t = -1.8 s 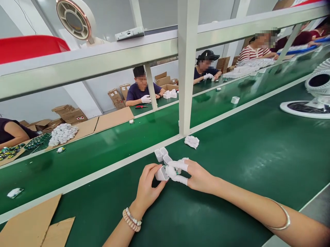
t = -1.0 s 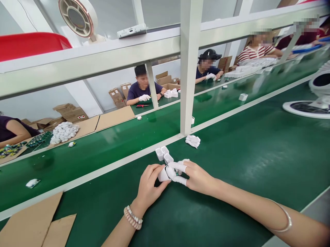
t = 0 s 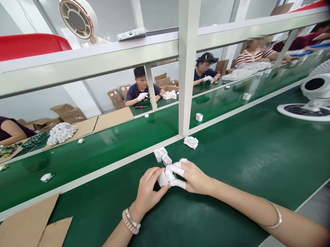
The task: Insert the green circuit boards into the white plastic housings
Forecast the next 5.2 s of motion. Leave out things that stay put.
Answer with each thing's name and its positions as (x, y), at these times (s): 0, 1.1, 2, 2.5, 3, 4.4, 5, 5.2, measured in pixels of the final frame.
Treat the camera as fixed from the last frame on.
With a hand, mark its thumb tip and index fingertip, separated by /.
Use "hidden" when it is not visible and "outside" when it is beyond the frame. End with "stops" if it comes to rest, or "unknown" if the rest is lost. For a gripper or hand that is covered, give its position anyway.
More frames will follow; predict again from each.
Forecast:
white plastic housing: (163, 179) (164, 178) (167, 179) stops
left hand: (169, 184)/(166, 170) (170, 184)/(165, 170) (171, 186)/(166, 171) (171, 188)/(169, 174) (168, 185)/(169, 173) (167, 184)/(170, 174) (167, 184)/(167, 172) (168, 185)/(168, 173)
right hand: (172, 183)/(165, 168) (170, 178)/(162, 161) (167, 183)/(159, 167) (169, 184)/(159, 168) (173, 180)/(160, 164) (171, 188)/(160, 161) stops

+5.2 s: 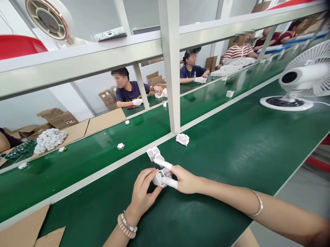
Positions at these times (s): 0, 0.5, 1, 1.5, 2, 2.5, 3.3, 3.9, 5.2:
white plastic housing: (159, 179) (161, 179) (161, 179) (161, 160) (161, 125) stops
white plastic housing: (151, 154) (151, 154) (151, 154) (151, 154) (149, 162) (140, 163) (147, 180) (147, 183) (150, 181)
green circuit board with white cap: (121, 146) (121, 146) (121, 146) (121, 146) (121, 146) (128, 146) (130, 202) (146, 188) (145, 189)
left hand: (160, 184)/(159, 172) (163, 186)/(159, 172) (163, 185)/(161, 172) (158, 175)/(150, 162) (150, 167)/(151, 165) (144, 167)/(139, 158) (148, 176)/(148, 170) (148, 177)/(146, 165) (148, 178)/(150, 167)
right hand: (162, 182)/(154, 160) (163, 182)/(153, 163) (163, 182)/(153, 164) (162, 162)/(156, 151) (148, 135)/(148, 131) (145, 138)/(146, 135) (156, 184)/(153, 169) (157, 187)/(154, 176) (157, 185)/(155, 178)

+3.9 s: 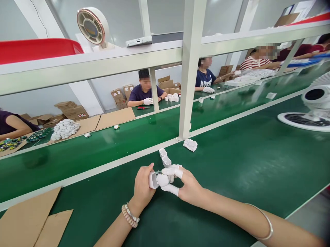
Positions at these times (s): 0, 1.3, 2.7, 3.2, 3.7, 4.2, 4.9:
white plastic housing: (154, 180) (156, 180) (157, 187) (158, 188) (161, 189) (164, 193) (166, 195)
green circuit board with white cap: (162, 180) (161, 181) (159, 188) (161, 188) (169, 186) (171, 189) (174, 192)
left hand: (155, 176)/(155, 164) (154, 177)/(157, 166) (166, 189)/(155, 159) (166, 188)/(154, 159) (169, 188)/(158, 160) (168, 192)/(165, 166) (170, 196)/(168, 168)
right hand: (164, 186)/(162, 175) (163, 184)/(162, 177) (162, 189)/(157, 191) (160, 193)/(155, 164) (160, 191)/(157, 171) (164, 205)/(153, 174) (167, 204)/(152, 175)

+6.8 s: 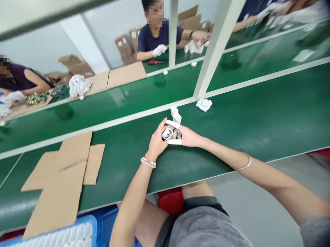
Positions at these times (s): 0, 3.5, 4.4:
left hand: (173, 135)/(167, 118) outside outside
right hand: (169, 143)/(165, 123) (119, 205)/(113, 204) (93, 240)/outside

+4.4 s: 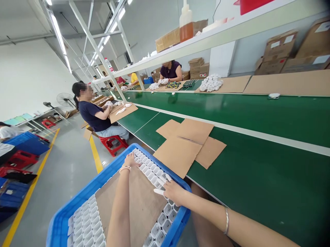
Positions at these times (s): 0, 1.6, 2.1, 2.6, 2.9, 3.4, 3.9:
row of white plastic housings: (151, 176) (147, 171) (180, 156) (248, 153) (256, 153) (264, 148) (299, 149)
left hand: (138, 160)/(136, 154) (131, 154)/(125, 139) (163, 134)/(155, 118) (219, 128)/(208, 111) (225, 129)/(213, 113) (232, 129)/(217, 116) (265, 133)/(242, 117)
right hand: (174, 200)/(165, 194) (167, 192)/(152, 189) (218, 187)/(198, 181) (325, 193)/(292, 179) outside/(323, 179) outside outside

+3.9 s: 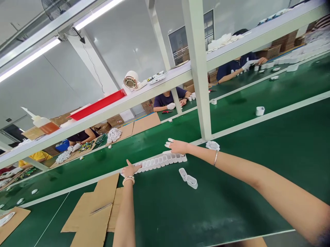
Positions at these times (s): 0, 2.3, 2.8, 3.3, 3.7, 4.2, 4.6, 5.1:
row of white plastic housings: (156, 163) (167, 156) stops
row of white plastic housings: hidden outside outside outside outside outside outside (89, 228)
left hand: (140, 165)/(127, 161) outside outside outside outside outside outside outside

